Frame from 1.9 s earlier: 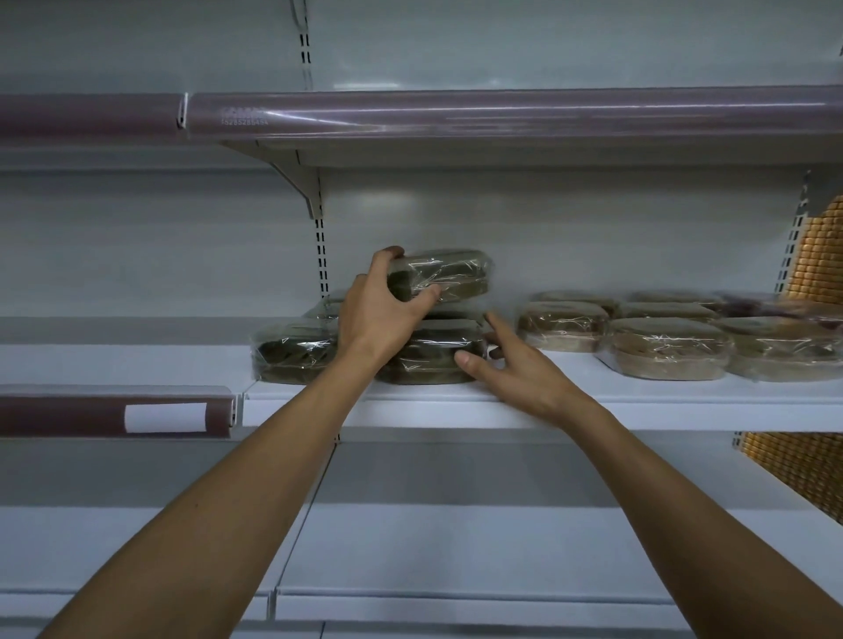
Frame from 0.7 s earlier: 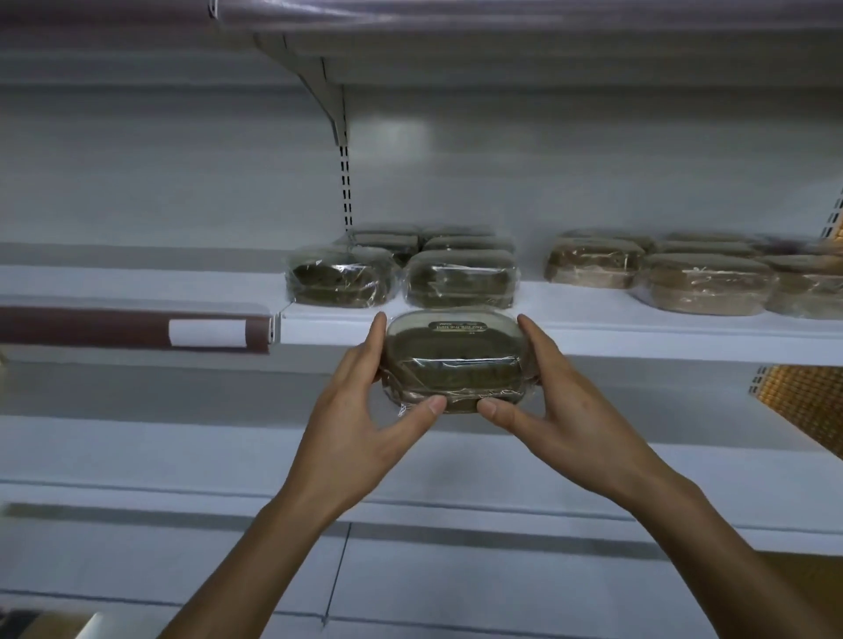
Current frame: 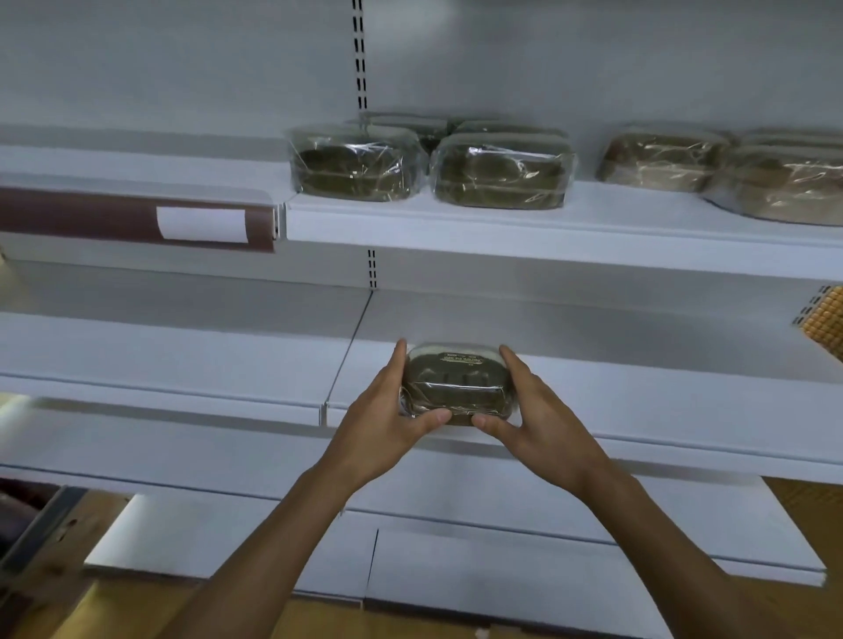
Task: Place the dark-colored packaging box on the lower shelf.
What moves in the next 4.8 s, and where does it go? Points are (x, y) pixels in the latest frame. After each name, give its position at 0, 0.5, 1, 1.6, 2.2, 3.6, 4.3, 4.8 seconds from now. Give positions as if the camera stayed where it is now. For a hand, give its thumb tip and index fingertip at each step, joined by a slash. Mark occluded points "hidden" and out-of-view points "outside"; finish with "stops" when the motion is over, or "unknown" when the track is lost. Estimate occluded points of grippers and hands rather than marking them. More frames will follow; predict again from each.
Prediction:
dark green plastic-wrapped soap box: (456, 383) (429, 384) (452, 372) (427, 362) (366, 346) (381, 306) (395, 300) (395, 300)
left hand: (447, 411)/(404, 336) (426, 414)/(394, 362) (421, 406)/(404, 380) (410, 395)/(377, 343) (380, 359)/(364, 318) (385, 310)/(371, 305) (375, 346)/(359, 324) (382, 407)/(365, 367)
right hand: (474, 416)/(500, 345) (444, 419)/(466, 356) (448, 413)/(472, 351) (443, 396)/(461, 344) (411, 364)/(431, 315) (418, 313)/(430, 310) (420, 342)/(440, 326) (412, 413)/(438, 378)

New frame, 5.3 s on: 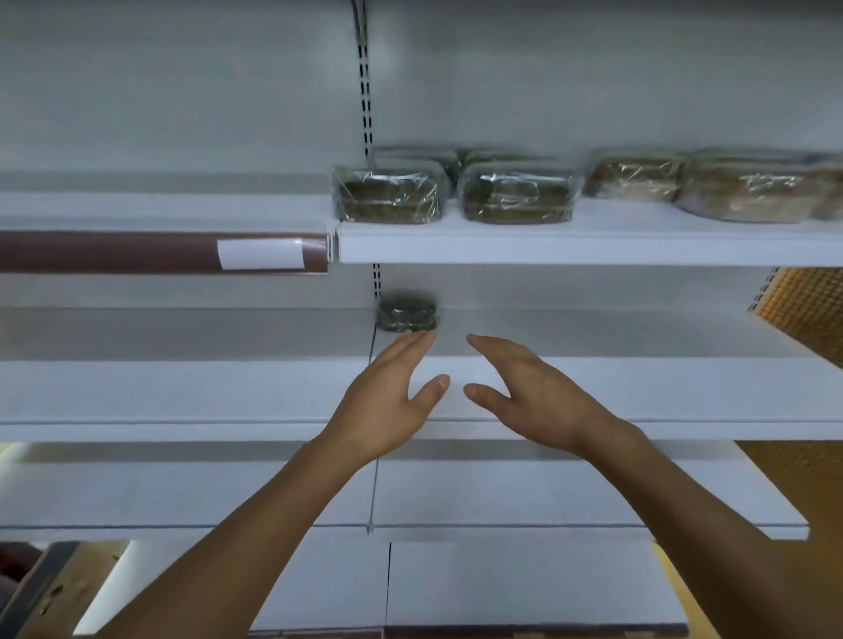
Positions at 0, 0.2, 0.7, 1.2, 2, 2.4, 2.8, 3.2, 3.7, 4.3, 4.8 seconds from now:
dark green plastic-wrapped soap box: (518, 192) (518, 192) (518, 192) (518, 192) (528, 196) (526, 209) (474, 261) (414, 364) (418, 393) (412, 368) (406, 347)
left hand: (445, 372)/(432, 324) (437, 325)/(434, 275) (494, 223)/(476, 163) (525, 201)/(492, 134) (524, 213)/(487, 157) (512, 241)/(476, 156) (450, 303)/(422, 195) (400, 396)/(380, 315) (409, 426)/(388, 363) (404, 387)/(382, 345) (397, 366)/(378, 329)
right hand: (469, 380)/(469, 326) (462, 332)/(460, 269) (513, 222)/(516, 169) (534, 212)/(569, 143) (537, 221)/(574, 160) (544, 253)/(572, 161) (514, 299)/(524, 200) (451, 389)/(452, 314) (446, 419)/(452, 361) (432, 392)/(440, 345) (428, 366)/(435, 327)

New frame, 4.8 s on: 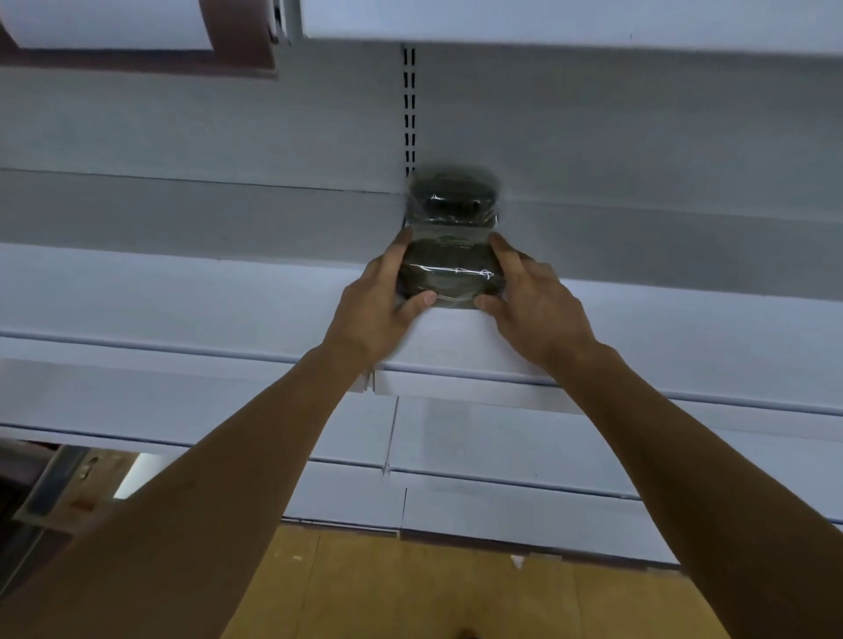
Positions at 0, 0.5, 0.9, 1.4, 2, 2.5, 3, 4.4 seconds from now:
dark green plastic-wrapped soap box: (450, 267) (446, 243) (447, 240) stops
left hand: (432, 291)/(407, 230) (428, 265)/(400, 210) (426, 263)/(392, 207) (425, 276)/(380, 224) (439, 365)/(406, 299) (485, 293)/(439, 167) outside outside
right hand: (479, 294)/(497, 233) (479, 270)/(498, 211) (477, 268)/(505, 208) (476, 288)/(522, 228) (530, 378)/(539, 329) (646, 289)/(605, 188) outside outside

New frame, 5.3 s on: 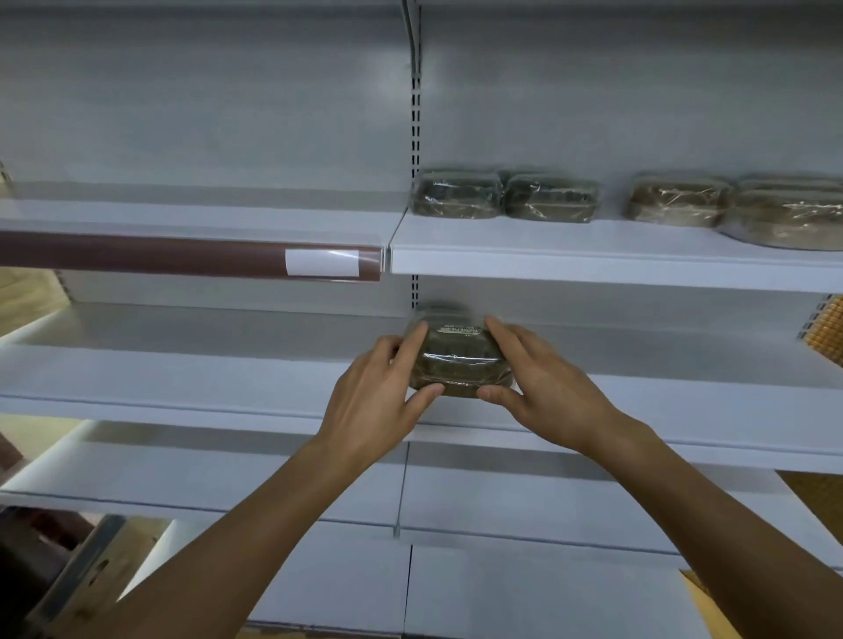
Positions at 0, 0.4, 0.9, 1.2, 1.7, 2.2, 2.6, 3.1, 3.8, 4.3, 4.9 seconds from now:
dark green plastic-wrapped soap box: (460, 358) (448, 408) (439, 401) (440, 393) (440, 378) stops
left hand: (437, 384)/(420, 318) (431, 425)/(416, 373) (429, 424)/(411, 376) (428, 411)/(413, 367) (427, 399)/(413, 359) (432, 408)/(416, 356) (442, 399)/(424, 352) (478, 344)/(471, 296) (474, 233)/(460, 201) (467, 218)/(441, 164) (468, 221)/(440, 176)
right hand: (479, 387)/(488, 316) (467, 432)/(473, 374) (458, 424)/(464, 372) (458, 413)/(463, 366) (458, 401)/(463, 355) (454, 407)/(465, 350) (474, 400)/(487, 352) (501, 350)/(506, 284) (501, 248)/(507, 211) (465, 214)/(486, 173) (467, 223)/(495, 185)

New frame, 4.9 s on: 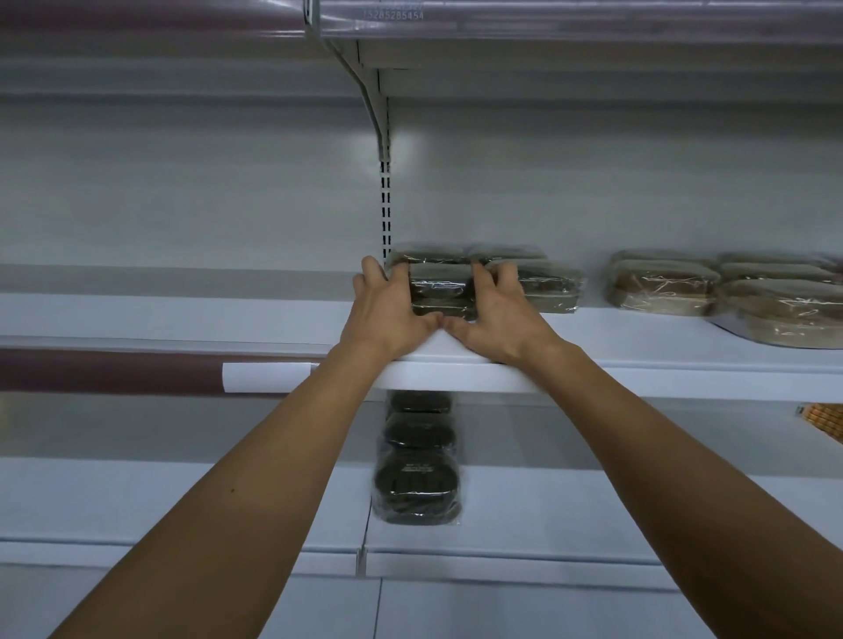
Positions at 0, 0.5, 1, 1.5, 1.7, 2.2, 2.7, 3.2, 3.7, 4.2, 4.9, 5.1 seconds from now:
dark green plastic-wrapped soap box: (440, 290) (453, 313) (486, 382) (521, 493) (521, 511) (532, 523) (526, 481) (514, 443) (507, 423) stops
left hand: (442, 315)/(409, 265) (448, 344)/(415, 280) (472, 430)/(443, 333) (508, 541)/(476, 448) (508, 546)/(483, 465) (521, 550)/(499, 488) (516, 508)/(496, 455) (511, 474)/(494, 426) (506, 458)/(498, 413) (509, 449)/(488, 418) stops
right hand: (440, 319)/(470, 274) (466, 344)/(488, 283) (520, 434)/(543, 335) (553, 545)/(560, 451) (552, 556)/(557, 470) (559, 562)/(558, 492) (546, 507)/(547, 452) (527, 464)/(534, 420) (518, 439)/(527, 409) (522, 439)/(527, 395) (523, 444)/(521, 409) (521, 451)/(518, 415)

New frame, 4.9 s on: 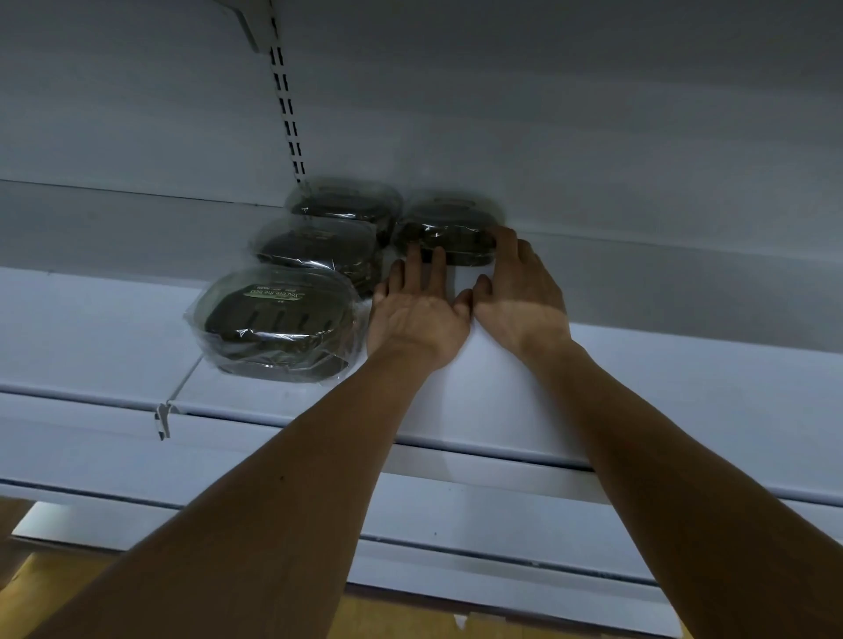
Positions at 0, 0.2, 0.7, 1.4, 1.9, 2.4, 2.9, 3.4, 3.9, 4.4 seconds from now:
left hand: (463, 288)/(435, 244) (462, 288)/(433, 244) (468, 332)/(453, 280) (588, 487)/(544, 258) unknown
right hand: (484, 280)/(492, 225) (480, 290)/(488, 234) (496, 356)/(504, 302) (618, 516)/(583, 312) unknown

